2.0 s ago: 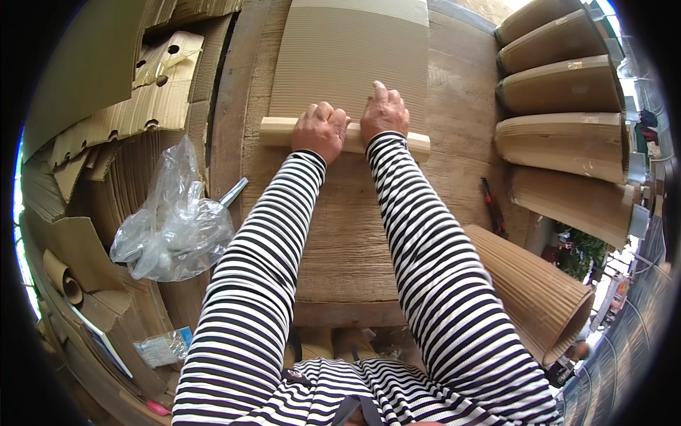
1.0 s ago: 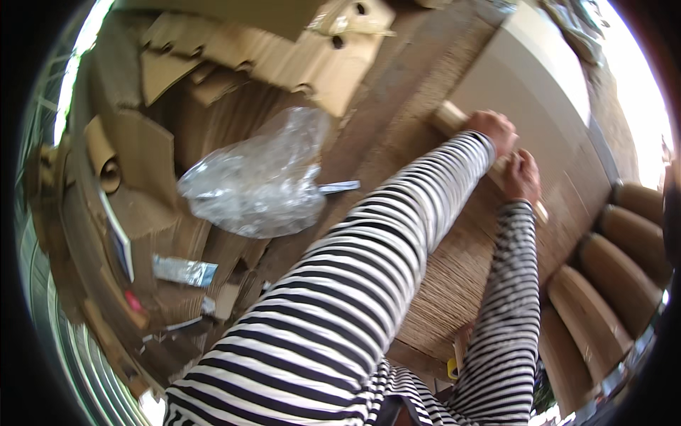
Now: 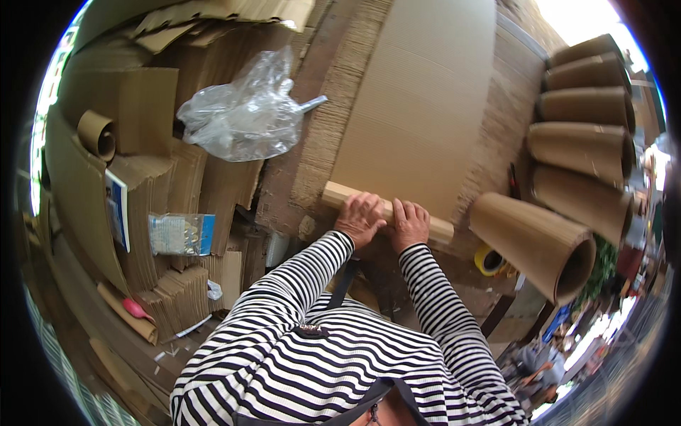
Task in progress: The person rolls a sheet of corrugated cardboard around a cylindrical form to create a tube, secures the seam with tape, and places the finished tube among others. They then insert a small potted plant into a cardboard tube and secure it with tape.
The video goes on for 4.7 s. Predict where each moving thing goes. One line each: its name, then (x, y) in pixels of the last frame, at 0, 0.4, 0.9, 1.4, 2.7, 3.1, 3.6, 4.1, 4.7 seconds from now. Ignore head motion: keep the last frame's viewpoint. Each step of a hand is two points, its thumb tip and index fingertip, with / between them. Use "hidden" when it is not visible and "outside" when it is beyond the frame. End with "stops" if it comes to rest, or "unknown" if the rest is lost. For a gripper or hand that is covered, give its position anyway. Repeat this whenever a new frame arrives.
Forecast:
corrugated cardboard sheet: (410, 144) (416, 130) (424, 104) (435, 80) (437, 45) (421, 115) (404, 130) (412, 117) (417, 93)
left hand: (382, 225)/(381, 203) (398, 163)/(391, 158) (409, 131)/(398, 130) (418, 106)/(411, 102) (424, 63)/(417, 62) (392, 187)/(393, 168) (397, 170)/(388, 163) (406, 133)/(396, 135) (416, 89)/(403, 93)
right hand: (386, 226)/(396, 200) (420, 170)/(426, 170) (427, 140)/(430, 141) (438, 101)/(442, 105) (424, 97)/(432, 71) (400, 191)/(404, 173) (404, 191)/(415, 182) (420, 153)/(427, 148) (427, 105)/(432, 111)

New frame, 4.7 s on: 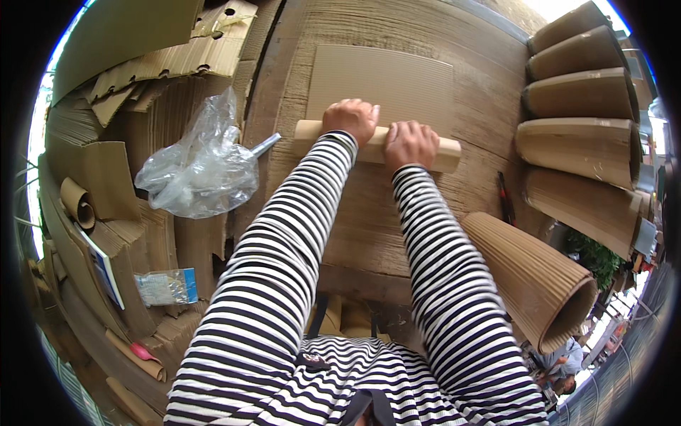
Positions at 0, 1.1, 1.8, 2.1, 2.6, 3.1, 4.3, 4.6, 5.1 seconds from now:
corrugated cardboard sheet: (380, 112) (396, 86) (387, 70) (390, 64) (394, 53) (384, 42) (330, 143) (351, 115) (388, 139)
left hand: (377, 108)/(365, 114) (384, 49)/(374, 54) (375, 43)/(368, 47) (381, 37)/(374, 34) (386, 18)/(377, 22) (377, 14)/(371, 16) (322, 148)/(341, 153) (327, 140)/(340, 143) (341, 224)/(349, 221)
right hand: (393, 125)/(400, 129) (402, 62)/(407, 60) (390, 40)/(397, 43) (394, 31)/(401, 39) (394, 22)/(400, 27) (389, 5)/(395, 14) (343, 240)/(365, 184) (400, 206)/(436, 163) (398, 292)/(410, 272)

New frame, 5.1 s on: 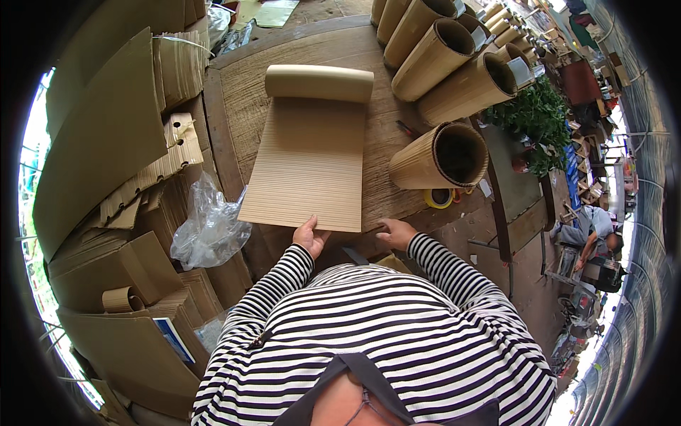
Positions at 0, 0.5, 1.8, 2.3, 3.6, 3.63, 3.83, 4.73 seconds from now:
corrugated cardboard sheet: (312, 149) (312, 144) (344, 127) stops
ribbed cardboard tube with a plant inside: (439, 159) (442, 155) (468, 183) (506, 164) (531, 246) stops
scissors with red and yellow handles: (462, 193) hidden (448, 182) (451, 187) (482, 243) (482, 242) (485, 248) (483, 225)
left hand: (313, 215)/(318, 212) (335, 231)/(342, 239) (422, 176)/(427, 159) (459, 175)/(442, 144) (473, 242)/(474, 217) (472, 242)/(474, 218) (472, 242)/(473, 218) (472, 217)/(487, 191)
right hand: (377, 236)/(379, 221) (447, 173)/(443, 166) (451, 193)/(456, 178) (453, 193)/(458, 175) (480, 248)/(496, 240) (480, 248)/(497, 240) (484, 249)/(502, 242) (493, 234)/(495, 227)

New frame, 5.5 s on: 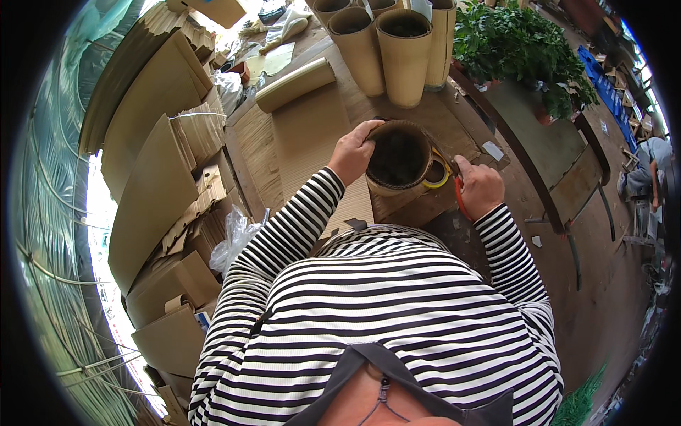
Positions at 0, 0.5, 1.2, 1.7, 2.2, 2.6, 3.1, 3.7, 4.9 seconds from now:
ribbed cardboard tube with a plant inside: (398, 160) (399, 165) (398, 164) (388, 163) (391, 164) (391, 174) (396, 167) (397, 168) (393, 162)
scissors with red and yellow handles: (455, 176) (446, 160) (450, 150) (442, 144) (439, 146) (446, 152) (448, 150) (438, 144) (443, 141)
left hand: (370, 145)/(382, 125) (370, 150)/(384, 133) (374, 148)/(371, 130) (371, 142)/(373, 133) (365, 159)/(360, 152) (365, 152)/(364, 152) (378, 144)/(375, 136) (372, 150)/(373, 142) (372, 144)/(372, 132)
right hand: (460, 176)/(459, 160) (455, 165)/(451, 147) (459, 156)/(452, 140) (453, 148)/(445, 133) (449, 143)/(437, 125) (463, 152)/(448, 138) (460, 155)/(451, 140) (449, 145)/(438, 129) (451, 137)/(438, 125)

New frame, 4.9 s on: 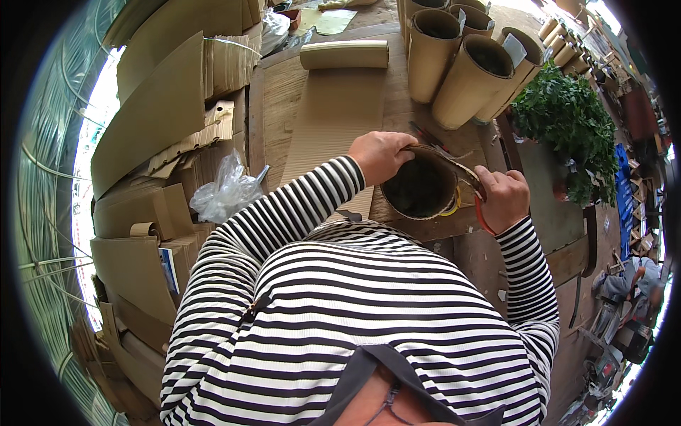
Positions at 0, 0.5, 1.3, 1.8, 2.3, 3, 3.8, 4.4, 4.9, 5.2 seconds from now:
ribbed cardboard tube with a plant inside: (419, 183) (412, 182) (418, 191) (417, 195) (415, 195) (422, 196) (397, 191) (387, 190) (379, 189) (370, 191)
scissors with red and yellow handles: (475, 185) (469, 180) (470, 183) (471, 194) (472, 192) (467, 174) (488, 187) stops
left hand: (407, 156)/(411, 144) (407, 151)/(413, 147) (394, 168)/(394, 161) (402, 164)/(406, 158) (404, 162)/(405, 154) (407, 168)/(413, 153) (372, 163)/(382, 150) unknown
right hand: (483, 186)/(478, 169) (473, 188)/(478, 162) (474, 190)/(480, 173) (476, 195)/(477, 183) (478, 194)/(477, 183) (475, 183)/(476, 164) (486, 185)/(494, 182) (430, 206)/(433, 206) (418, 187)/(417, 174) (417, 179)/(417, 181)

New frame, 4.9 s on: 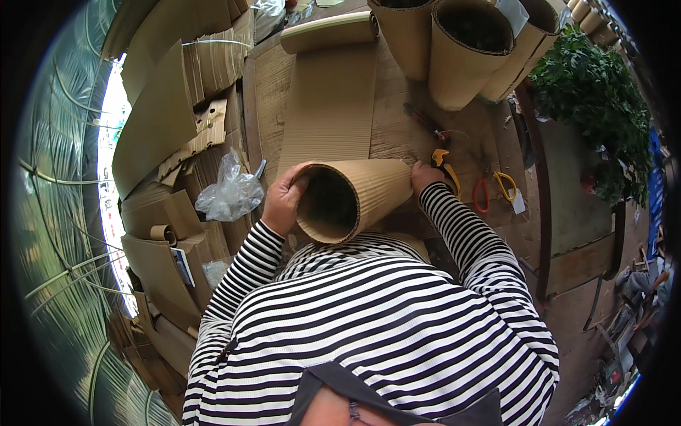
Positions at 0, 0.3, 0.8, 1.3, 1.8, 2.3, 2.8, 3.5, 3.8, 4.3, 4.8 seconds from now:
ribbed cardboard tube with a plant inside: (351, 198) (345, 198) (354, 194) (360, 181) (383, 186) (381, 185) (382, 187) (350, 182) (344, 176) (392, 173) (384, 165)
thin cardboard trimmings: (458, 133) (458, 133) (466, 134) (477, 139) (496, 276) (432, 411) hidden hidden hidden hidden hidden
single thin cardboard strip: hidden hidden hidden hidden hidden hidden hidden hidden (427, 168) (527, 233) hidden
left hand: (305, 179)/(314, 164) (295, 184)/(303, 171) (306, 180)/(313, 166) (338, 169)/(338, 143) (378, 194)/(391, 158) (376, 164)/(387, 136) (358, 170)/(367, 141) (326, 190)/(330, 160) (321, 185)/(325, 157) (366, 159)/(375, 137) (354, 127)/(366, 115)
right hand: (419, 177)/(420, 161) (418, 167)/(420, 169) (452, 132)/(451, 127) (459, 132)/(462, 128) (491, 244)/(493, 239) (452, 375)/(456, 372) (455, 404)/(453, 401) (419, 192)/(426, 173) (419, 186)/(423, 165) (489, 254)/(506, 243) (459, 417)/(463, 423)

